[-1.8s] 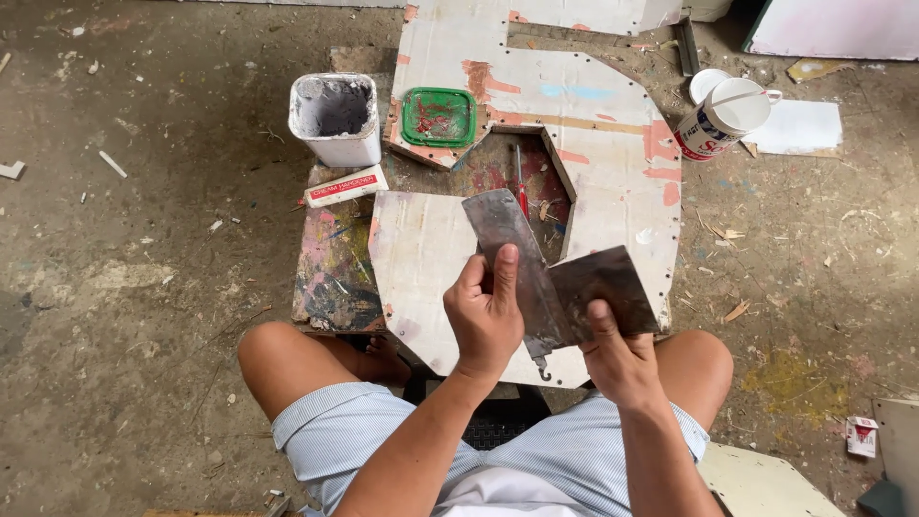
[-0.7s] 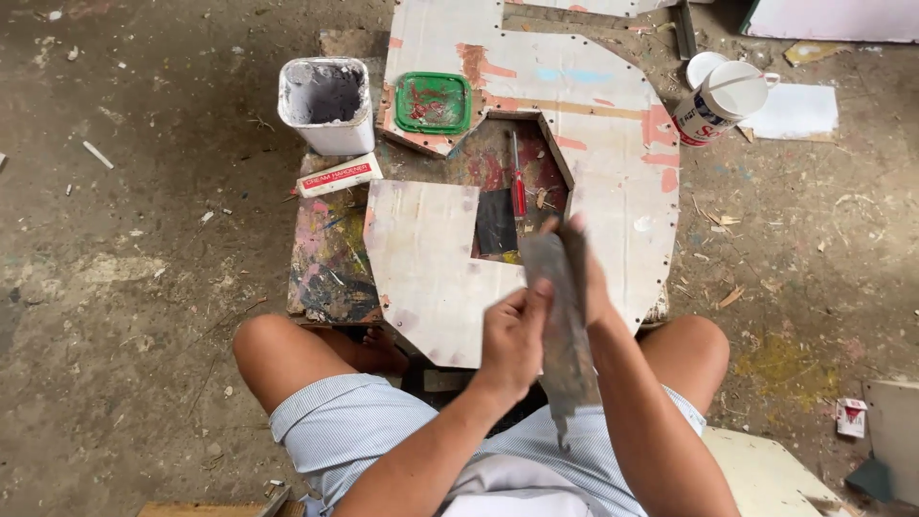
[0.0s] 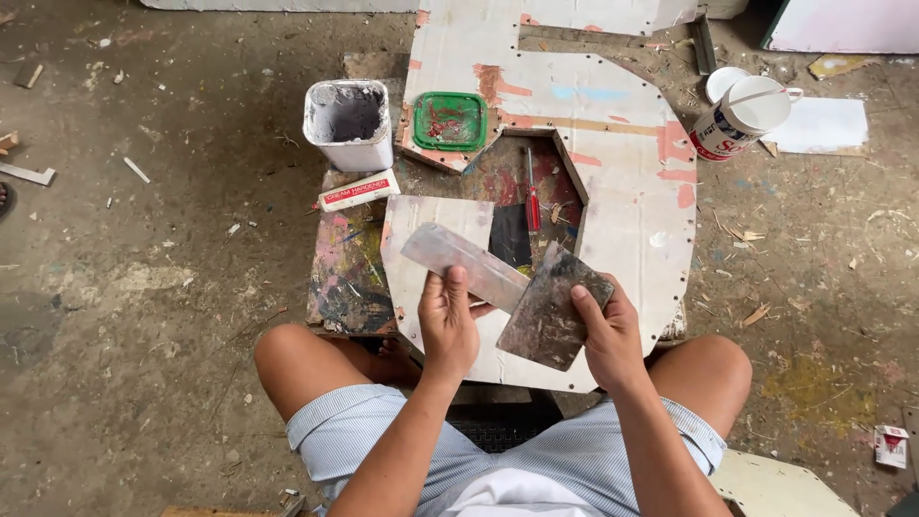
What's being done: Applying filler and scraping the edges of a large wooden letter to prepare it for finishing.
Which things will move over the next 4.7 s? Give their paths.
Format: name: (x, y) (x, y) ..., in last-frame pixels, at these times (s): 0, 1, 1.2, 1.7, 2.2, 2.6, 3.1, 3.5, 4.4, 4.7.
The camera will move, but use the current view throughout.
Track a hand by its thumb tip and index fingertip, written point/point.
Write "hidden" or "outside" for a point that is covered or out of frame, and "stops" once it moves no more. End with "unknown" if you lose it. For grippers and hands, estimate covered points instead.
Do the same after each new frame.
long narrow metal putty blade: (471, 269) (470, 358) (465, 308) (463, 283) (479, 327) (492, 299) (480, 287) (496, 284) (534, 320) (585, 348)
wide rectangular metal scraper: (554, 307) (510, 322) (535, 356) (548, 319) (566, 258) (521, 367) (527, 355) (600, 359) (852, 425) (640, 389)
left hand: (454, 278)/(459, 262) (501, 313)/(503, 332) (445, 274)/(460, 283) (449, 280)/(455, 278) (495, 298)/(500, 325) (483, 283)/(500, 306) (464, 261)/(470, 302) (488, 263)/(488, 305) (535, 304)/(523, 330) (592, 327)/(555, 354)
right hand: (582, 289)/(578, 284) (500, 305)/(520, 293) (532, 327)/(545, 318) (554, 307)/(560, 303) (570, 250)/(578, 251) (518, 344)/(525, 330) (551, 340)/(538, 353) (591, 287)/(566, 309) (883, 367)/(846, 357) (622, 320)/(608, 315)

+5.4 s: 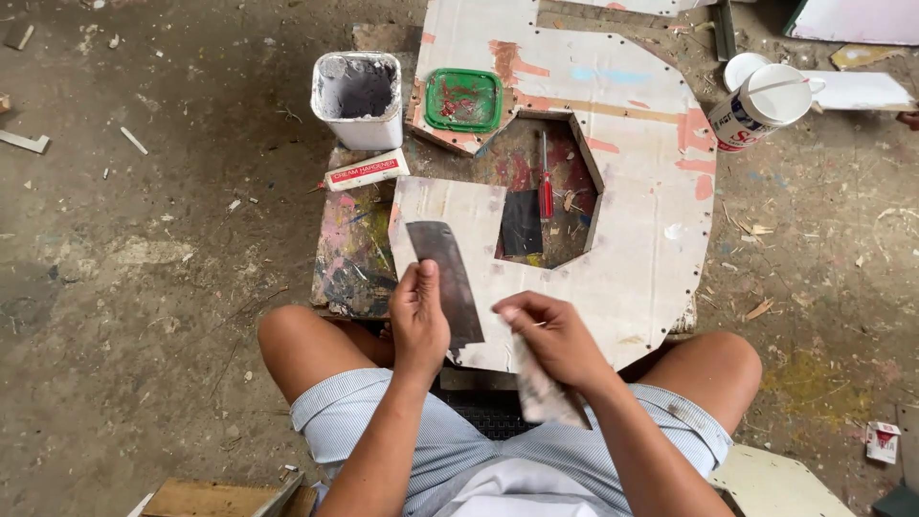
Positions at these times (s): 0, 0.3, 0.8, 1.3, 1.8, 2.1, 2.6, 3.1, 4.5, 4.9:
long narrow metal putty blade: (447, 284) (379, 273) (513, 325) (483, 378) (347, 353) (344, 348) (389, 347) (465, 365) (331, 181) (320, 188)
wide rectangular metal scraper: (546, 381) (540, 379) (543, 315) (545, 280) (386, 269) (376, 258) (409, 246) (526, 279) (402, 296) (376, 271)
left hand: (426, 265)/(445, 295) (351, 260)/(386, 278) (516, 292)/(510, 280) (504, 337)/(497, 315) (352, 314)/(366, 311) (351, 310)/(362, 303) (394, 309)/(404, 284) (471, 321)/(479, 318) (315, 166)/(320, 149) (287, 160)/(284, 153)
right hand: (503, 313)/(493, 310) (513, 311)/(504, 329) (541, 275)/(539, 289) (575, 261)/(565, 275) (453, 371)/(441, 323) (549, 334)/(549, 292) (492, 363)/(481, 333) (542, 284)/(533, 297) (371, 246)/(390, 215) (363, 215)/(368, 242)

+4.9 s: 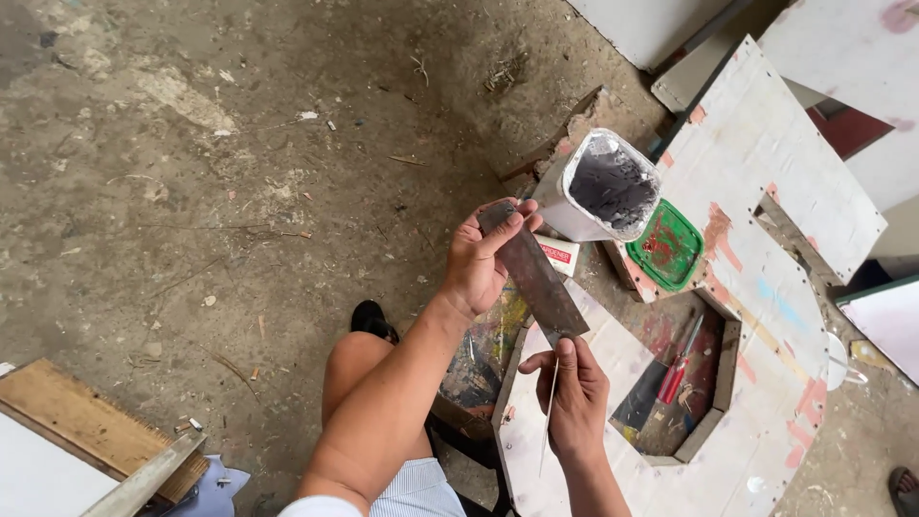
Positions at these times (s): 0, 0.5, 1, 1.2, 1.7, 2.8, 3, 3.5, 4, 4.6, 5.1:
long narrow metal putty blade: (534, 276) (520, 273) (692, 226) (652, 199) (654, 191) (677, 173) (639, 182) (630, 173) (626, 178) (614, 169) (603, 171)
wide rectangular metal scraper: (550, 414) (509, 405) (680, 350) (645, 302) (662, 287) (675, 287) (634, 278) (627, 271) (635, 275) (633, 258) (641, 244)
left hand: (516, 219)/(513, 205) (466, 193)/(485, 199) (528, 215)/(523, 186) (550, 230)/(541, 198) (583, 270)/(568, 207) (582, 271)/(569, 210) (583, 270)/(577, 206) (554, 263)/(589, 218) (554, 267)/(584, 215) stops
right hand: (569, 341)/(554, 370) (552, 338)/(522, 344) (737, 276)/(720, 289) (684, 237)/(677, 217) (694, 212)/(686, 206) (739, 201)/(715, 191) (684, 199)/(665, 187) (656, 191)/(645, 169) (652, 196)/(637, 178) (643, 178)/(624, 169) (620, 168)/(604, 164)

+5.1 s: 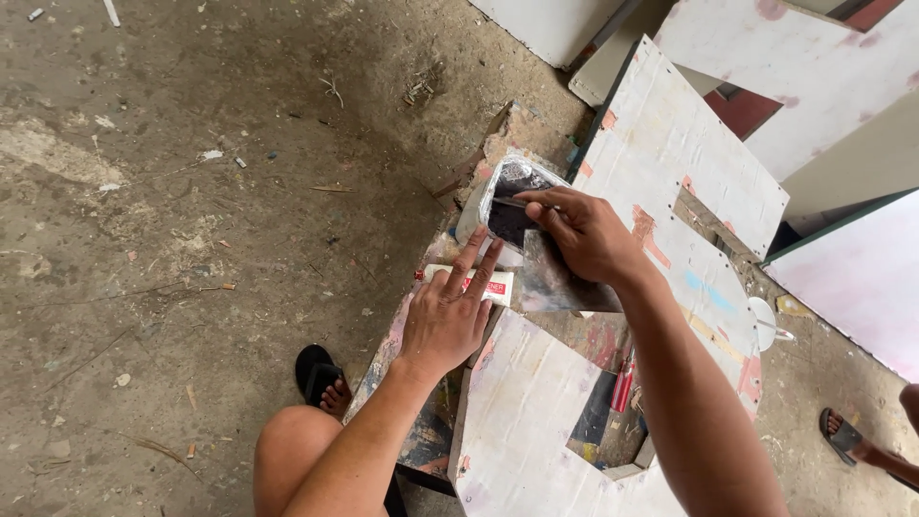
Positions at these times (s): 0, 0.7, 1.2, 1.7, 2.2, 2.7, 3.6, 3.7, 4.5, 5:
long narrow metal putty blade: (514, 203) (517, 211) (624, 199) (535, 208) (517, 211) (534, 209) (514, 234) (514, 234) (642, 243) (548, 354)
wide rectangular metal scraper: (563, 274) (577, 280) (694, 311) (551, 291) (556, 286) (548, 294) (575, 316) (576, 314) (695, 377) outside
left hand: (482, 301)/(504, 243) (481, 302)/(503, 242) (496, 297)/(499, 243) (489, 300)/(508, 252) (487, 298)/(509, 257) (484, 299)/(497, 267) (492, 302)/(491, 291) (492, 304)/(492, 291) (513, 311)/(517, 304) (540, 367)/(549, 359)
right hand: (529, 200)/(516, 193) (545, 211)/(530, 203) (721, 216)/(689, 208) (549, 212)/(540, 202) (528, 199)/(514, 200) (562, 219)/(548, 208) (519, 243)/(503, 225) (523, 240)/(505, 224) (728, 290)/(691, 268) (584, 460)/(536, 462)

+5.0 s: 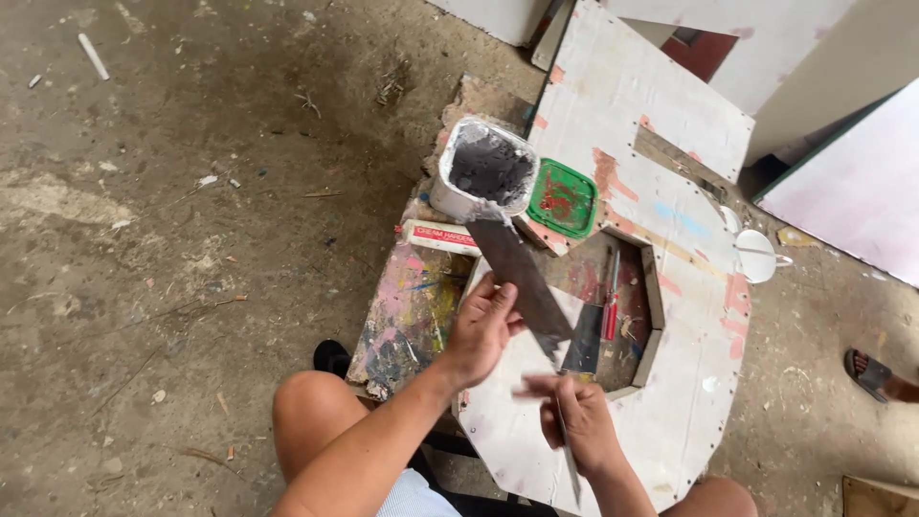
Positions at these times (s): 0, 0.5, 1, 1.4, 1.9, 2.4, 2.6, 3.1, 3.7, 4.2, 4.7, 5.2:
long narrow metal putty blade: (518, 279) (510, 301) (521, 326) (520, 321) (518, 308) (505, 317) (518, 318) (519, 283) (527, 314) (534, 304) (553, 310) (559, 315)
wide rectangular metal scraper: (567, 445) (647, 427) (628, 325) (538, 396) (514, 403) (626, 309) (628, 331) (645, 356) (608, 348) (602, 312) (610, 311) (621, 306)
left hand: (512, 291)/(520, 284) (511, 304)/(511, 330) (529, 334)/(510, 363) (521, 320)/(525, 355) (513, 314)/(535, 348) (508, 321)/(504, 351) (514, 315)/(523, 324) (522, 309)/(527, 286) (536, 338)/(548, 322) (540, 348)/(543, 316) (542, 342)/(552, 314) (540, 341)/(559, 318)
right hand: (570, 372)/(530, 385) (658, 419)/(650, 393) (637, 339)/(661, 303) (551, 390)/(544, 376) (518, 396)/(520, 373) (640, 340)/(646, 298) (650, 348)/(656, 313) (664, 364)/(666, 335) (623, 347)/(632, 320) (622, 314)/(631, 308) (627, 315)/(638, 307) (636, 312)/(647, 302)

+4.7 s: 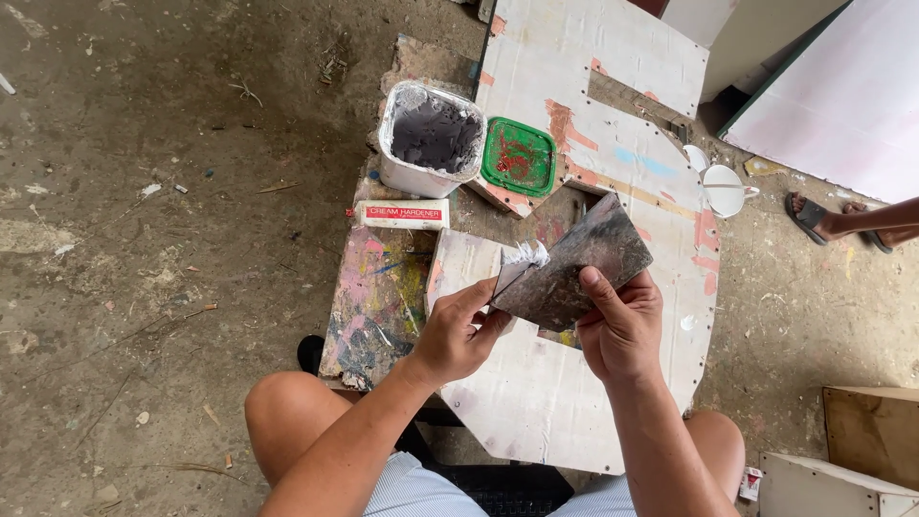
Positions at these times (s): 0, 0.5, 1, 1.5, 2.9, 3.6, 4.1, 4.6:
long narrow metal putty blade: (514, 273) (522, 277) (510, 278) (523, 315) (520, 305) (515, 303) (520, 326) (586, 431)
wide rectangular metal scraper: (573, 266) (584, 259) (702, 285) (610, 320) (595, 324) (587, 298) (628, 299) (681, 374)
left hand: (507, 308)/(513, 277) (506, 306)/(521, 281) (508, 305)/(515, 283) (517, 306)/(530, 297) (510, 313)/(524, 307) (508, 310)/(521, 306) (515, 322)/(525, 326) (598, 413)/(591, 440)
right hand: (590, 267)/(600, 258) (599, 263)/(609, 251) (702, 307)/(727, 286) (618, 366)/(614, 353) (604, 372)/(589, 357) (593, 340)/(583, 322) (616, 323)/(611, 309) (720, 365)/(712, 377)

